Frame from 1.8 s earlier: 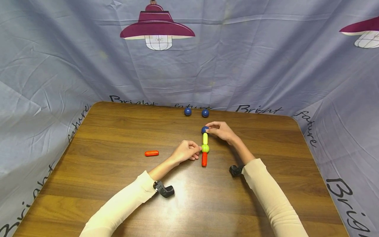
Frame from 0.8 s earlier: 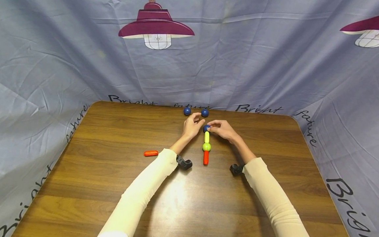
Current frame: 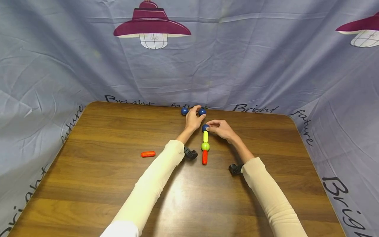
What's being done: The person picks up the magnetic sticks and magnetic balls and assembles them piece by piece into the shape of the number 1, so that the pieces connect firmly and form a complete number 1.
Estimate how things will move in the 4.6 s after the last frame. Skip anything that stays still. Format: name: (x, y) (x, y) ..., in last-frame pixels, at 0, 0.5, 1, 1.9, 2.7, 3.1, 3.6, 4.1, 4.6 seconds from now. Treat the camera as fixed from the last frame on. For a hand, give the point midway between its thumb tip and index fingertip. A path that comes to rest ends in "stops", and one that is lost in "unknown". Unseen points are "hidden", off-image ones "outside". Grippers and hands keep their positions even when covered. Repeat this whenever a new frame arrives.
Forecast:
blue magnetic ball: (202, 112) (202, 112) (203, 113) (199, 129) (201, 163) (203, 169) stops
left hand: (207, 110) (207, 110) (208, 111) (203, 129) (204, 166) (206, 171) (207, 171) (209, 171) (210, 170)

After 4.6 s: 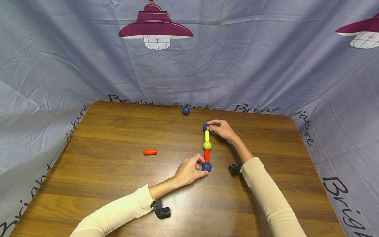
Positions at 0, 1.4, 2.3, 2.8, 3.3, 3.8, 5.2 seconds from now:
red magnetic stick: (150, 152) (151, 151) (153, 153) (167, 155) (186, 170) (201, 181) (206, 179)
left hand: (210, 169) (165, 149) (157, 154) (170, 158) (189, 173) (205, 183) (211, 181)

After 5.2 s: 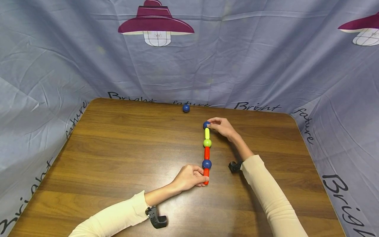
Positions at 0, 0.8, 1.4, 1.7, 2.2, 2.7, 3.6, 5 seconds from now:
blue magnetic ball: (186, 108) (186, 108) (186, 108) (186, 108) (186, 108) (186, 108) (187, 109) (198, 158)
left hand: (211, 179) (210, 180) (204, 173) (192, 150) (185, 122) (187, 109) (191, 108) (202, 159)

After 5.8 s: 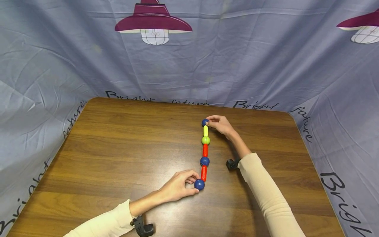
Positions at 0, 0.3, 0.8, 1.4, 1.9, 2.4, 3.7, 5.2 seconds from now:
chain of magnetic pieces (blue ball, yellow stick, green ball, red stick): (205, 140) (205, 140) (206, 140) (205, 140) (205, 139) (205, 140) (206, 139) (196, 137)
blue magnetic ball: (204, 161) (204, 161) (204, 161) (204, 161) (204, 161) (204, 161) (203, 162) (194, 158)
red magnetic stick: (204, 173) (204, 173) (204, 173) (204, 173) (204, 173) (204, 173) (203, 173) (193, 170)
blue magnetic ball: (200, 185) (200, 186) (200, 186) (201, 186) (201, 186) (201, 186) (201, 186) (192, 182)
left hand: (203, 187) (204, 189) (204, 189) (205, 189) (205, 189) (205, 189) (204, 189) (196, 184)
right hand: (210, 122) (210, 122) (210, 121) (210, 122) (212, 120) (219, 141) (207, 174) (199, 171)

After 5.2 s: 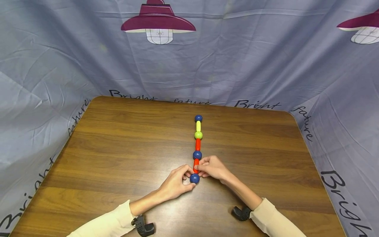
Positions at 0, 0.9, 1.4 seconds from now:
left hand: (198, 181) (191, 178) (191, 178)
right hand: (201, 169) (193, 166) (193, 166)

